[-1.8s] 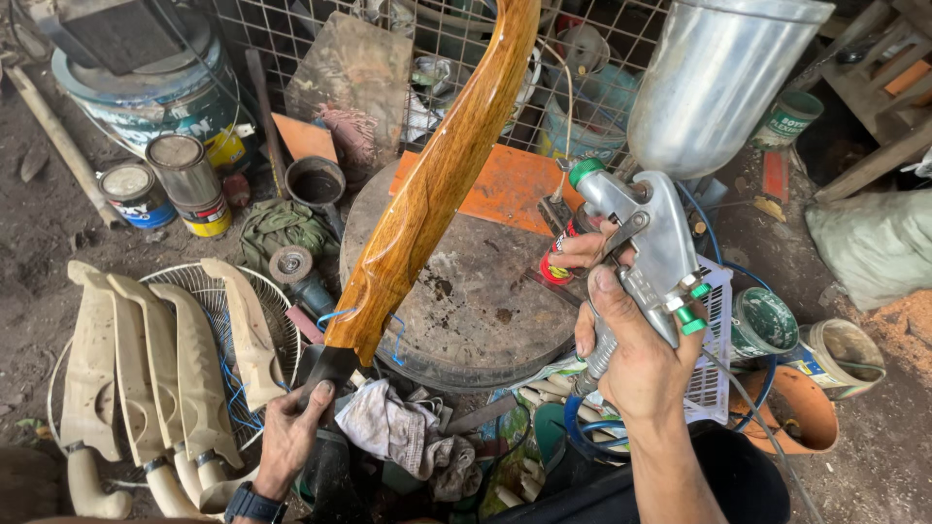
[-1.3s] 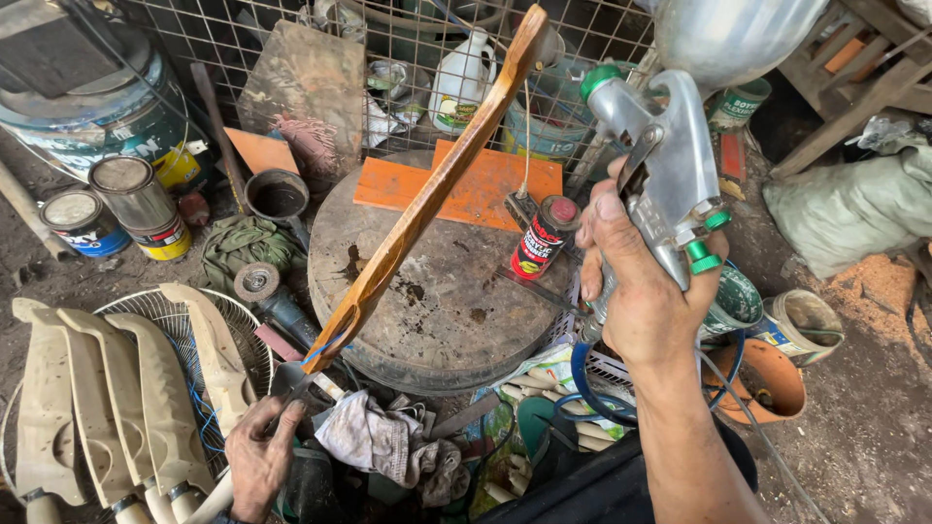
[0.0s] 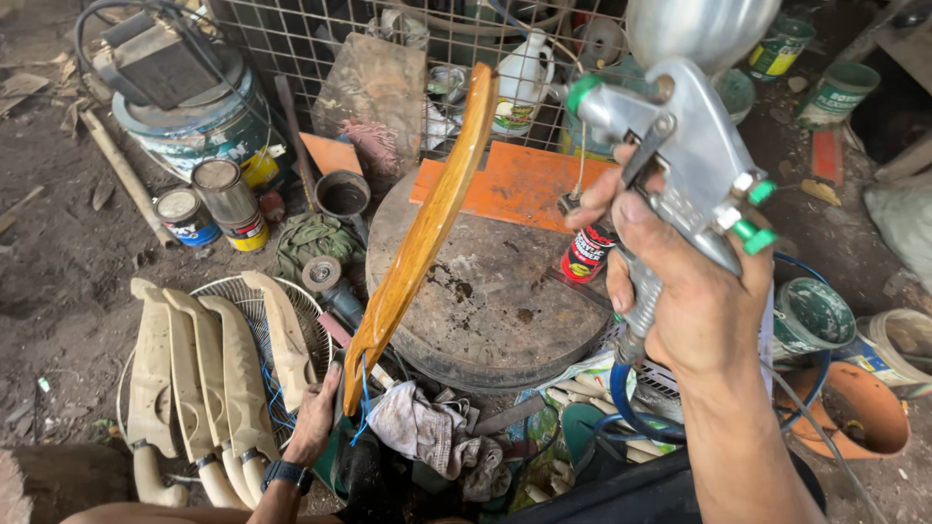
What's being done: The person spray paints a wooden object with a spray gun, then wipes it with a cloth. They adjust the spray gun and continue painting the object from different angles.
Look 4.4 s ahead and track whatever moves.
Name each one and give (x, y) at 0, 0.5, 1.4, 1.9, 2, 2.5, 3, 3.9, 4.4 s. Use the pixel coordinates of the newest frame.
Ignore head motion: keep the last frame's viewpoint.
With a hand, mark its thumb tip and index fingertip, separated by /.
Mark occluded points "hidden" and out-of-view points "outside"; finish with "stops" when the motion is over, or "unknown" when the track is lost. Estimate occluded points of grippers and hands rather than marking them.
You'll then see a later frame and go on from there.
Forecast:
varnished wooden sheath: (430, 230) (433, 228) (447, 219) (451, 200) (452, 192) (438, 187) (442, 189) (434, 185) (404, 201)
metal spray gun with cup: (687, 146) (696, 160) (718, 163) (614, 282) (605, 294) (550, 346) (596, 286) (507, 364) (552, 353)
large knife with pale curved handle: (338, 390) (342, 390) (345, 390) (351, 387) (351, 380) (350, 382) (353, 381) (367, 367) (369, 355)
left hand: (336, 367)/(350, 393) (339, 367)/(338, 389) (343, 365)/(342, 385) (344, 361)/(336, 378) (343, 360)/(337, 379) (341, 356)/(354, 383) (341, 358)/(340, 379) (350, 346)/(374, 372) (347, 344)/(372, 373)
right hand: (632, 202)/(625, 154) (642, 214)/(633, 186) (656, 226)/(650, 171) (575, 333)/(571, 296) (563, 345)/(561, 310) (519, 391)/(515, 348) (544, 322)/(547, 280) (480, 400)/(481, 370) (511, 381)/(520, 336)

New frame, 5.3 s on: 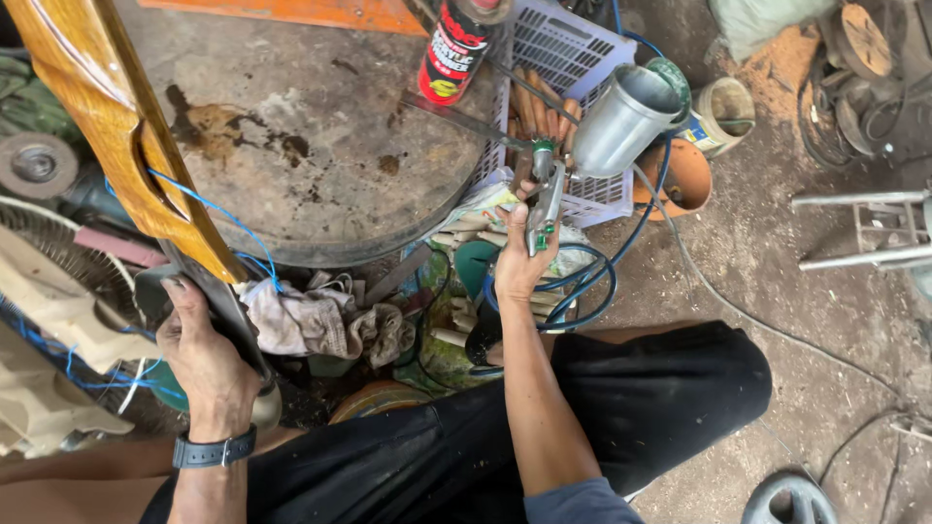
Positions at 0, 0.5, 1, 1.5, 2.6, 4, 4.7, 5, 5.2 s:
varnished wooden sheath: (87, 95) (86, 80) (13, 60) outside (337, 69) outside outside outside outside
metal spray gun with cup: (550, 189) (494, 148) (481, 130) (470, 129) (465, 144) (449, 133) stops
large knife with pale curved handle: (218, 303) (223, 310) (222, 336) (230, 316) (304, 296) (220, 187) (282, 230) (314, 256) (325, 258)
left hand: (172, 282)/(221, 286) (173, 281)/(216, 294) (170, 295)/(211, 304) (184, 286)/(227, 301) (283, 275)/(304, 295) (174, 171)/(235, 204) outside outside outside
right hand: (519, 209)/(537, 190) (477, 162)/(487, 150) (459, 140)/(477, 124) (447, 138)/(472, 123) (436, 170)/(465, 152) (299, 339)/(275, 264) (302, 307)/(309, 308) (337, 316)/(345, 321) (349, 315)/(359, 317)

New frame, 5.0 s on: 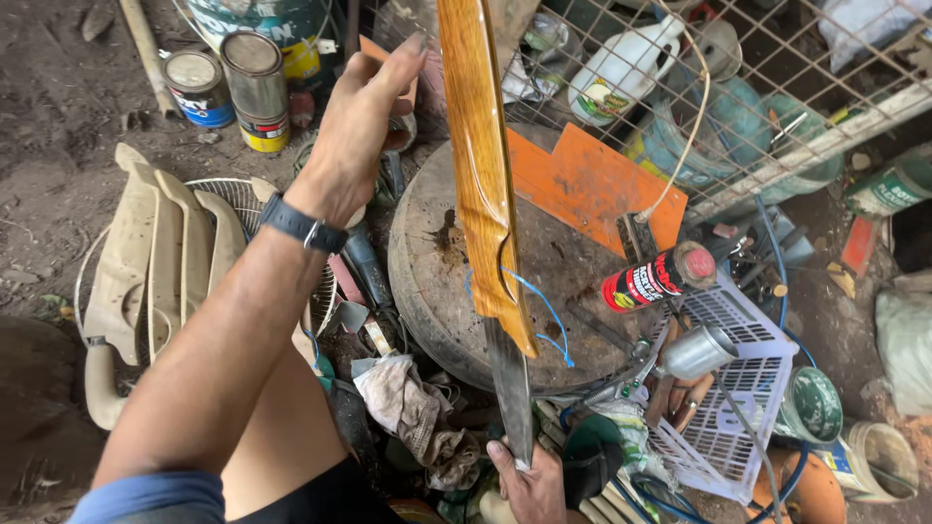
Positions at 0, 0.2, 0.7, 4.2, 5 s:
varnished wooden sheath: (478, 131) (470, 138) (444, 165) (673, 123) (642, 151)
large knife with pale curved handle: (510, 386) (511, 390) (501, 407) hidden (515, 386)
left hand: (410, 54)/(406, 71) (427, 37)/(408, 47) (445, 66)/(443, 82) (715, 108)/(712, 83) (693, 104)/(672, 116)

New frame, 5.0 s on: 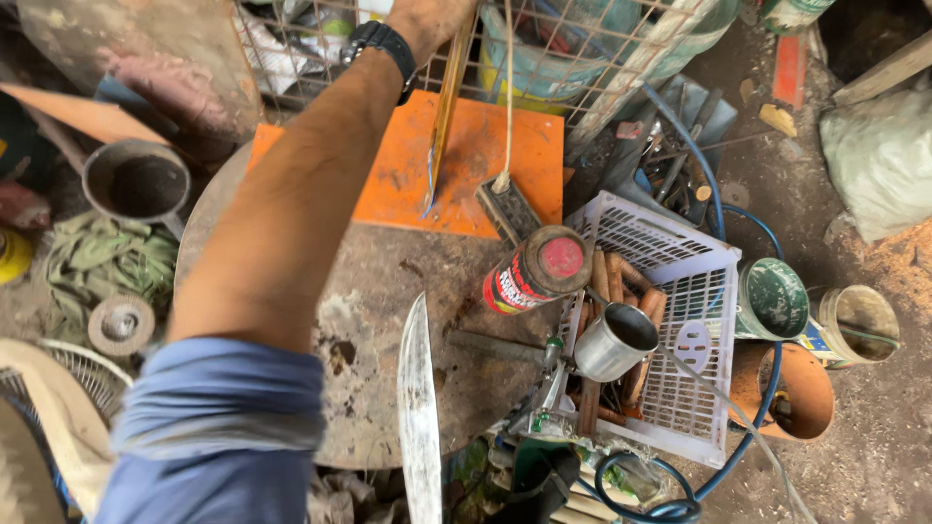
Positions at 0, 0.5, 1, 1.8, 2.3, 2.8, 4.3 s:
varnished wooden sheath: (454, 76) (405, 137) (330, 230) stops
large knife with pale curved handle: (419, 422) outside outside outside outside outside outside
unvarnished wooden sheath with blue string: (66, 422) (66, 422) (66, 422) outside outside outside outside
left hand: outside/(472, 11) (107, 416)/(56, 348) (58, 443)/(49, 435) (67, 442)/(42, 432) outside outside outside
right hand: (424, 478)/(429, 488) outside outside (369, 508)/(387, 497) outside outside/(314, 501) outside/(2, 295)

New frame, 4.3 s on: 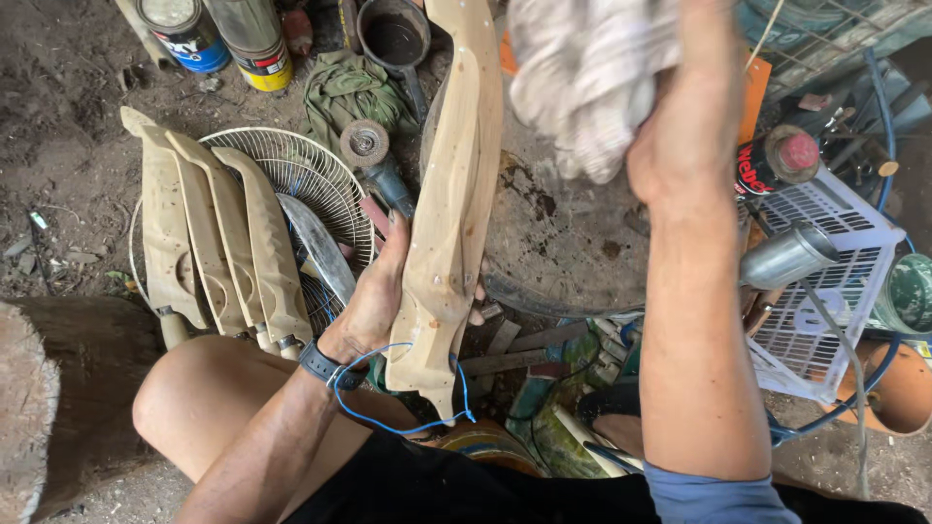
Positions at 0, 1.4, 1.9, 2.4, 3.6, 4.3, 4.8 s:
unvarnished wooden sheath with blue string: (454, 196) (473, 154) (469, 193) (452, 147) (414, 183) (438, 181) (377, 195)
crumpled whitish cloth: (590, 80) (504, 276) (576, 252) (503, 161) (464, 364) (559, 312) (526, 348)
left hand: (398, 214)/(475, 230) (460, 173)/(472, 165) (416, 140)/(493, 159) (418, 159)/(490, 164) (421, 142)/(408, 136) (397, 159)/(466, 158) (322, 131)/(387, 135)
right hand: (661, 25)/(617, 14) (492, 290)/(495, 242) (607, 291)/(595, 230) (450, 249)/(477, 186) (468, 363)/(486, 307) (598, 337)/(588, 286) (546, 331)/(544, 292)

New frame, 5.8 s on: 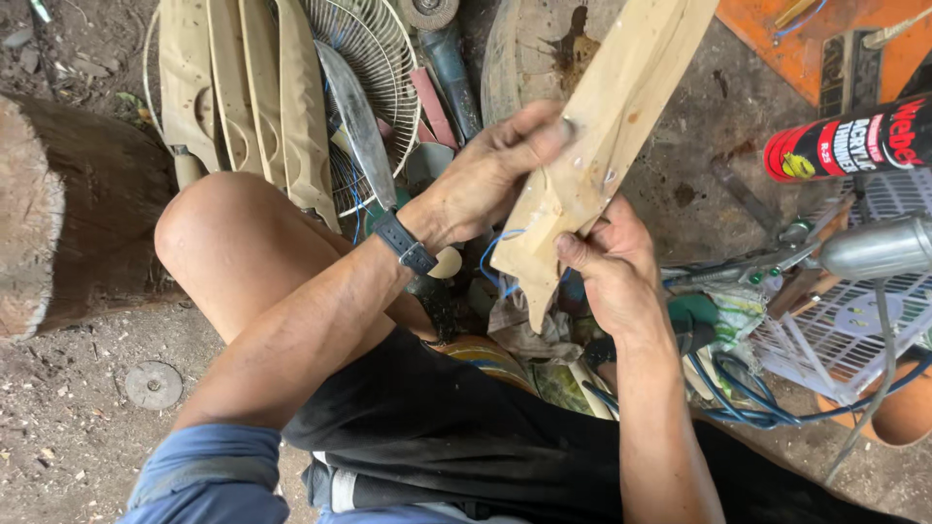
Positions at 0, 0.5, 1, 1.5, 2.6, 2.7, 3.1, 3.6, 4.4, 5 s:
large knife with pale curved handle: (360, 128) (337, 153) (394, 47) (454, 257) (447, 222) (450, 218) (507, 257) (546, 257) (570, 246) (580, 219)
unvarnished wooden sheath with blue string: (619, 109) (700, 130) (855, 61) outside outside outside outside (917, 43) (660, 89) (616, 105)
left hand: (548, 138)/(568, 121) (368, 202)/(363, 220) (397, 199)/(387, 186) (355, 354)/(345, 317) (395, 364)/(410, 359) (394, 363)/(412, 359) (410, 366)/(403, 395) (453, 351)/(428, 386) (529, 275)/(517, 314) (552, 242)/(542, 266)
right hand: (565, 238)/(579, 181) (590, 246)/(615, 196) (763, 137)/(793, 77) (929, 87)/outside (930, 93)/outside outside (905, 97)/outside (867, 118)/(880, 43) (626, 164)/(623, 126) (671, 326)/(703, 330)

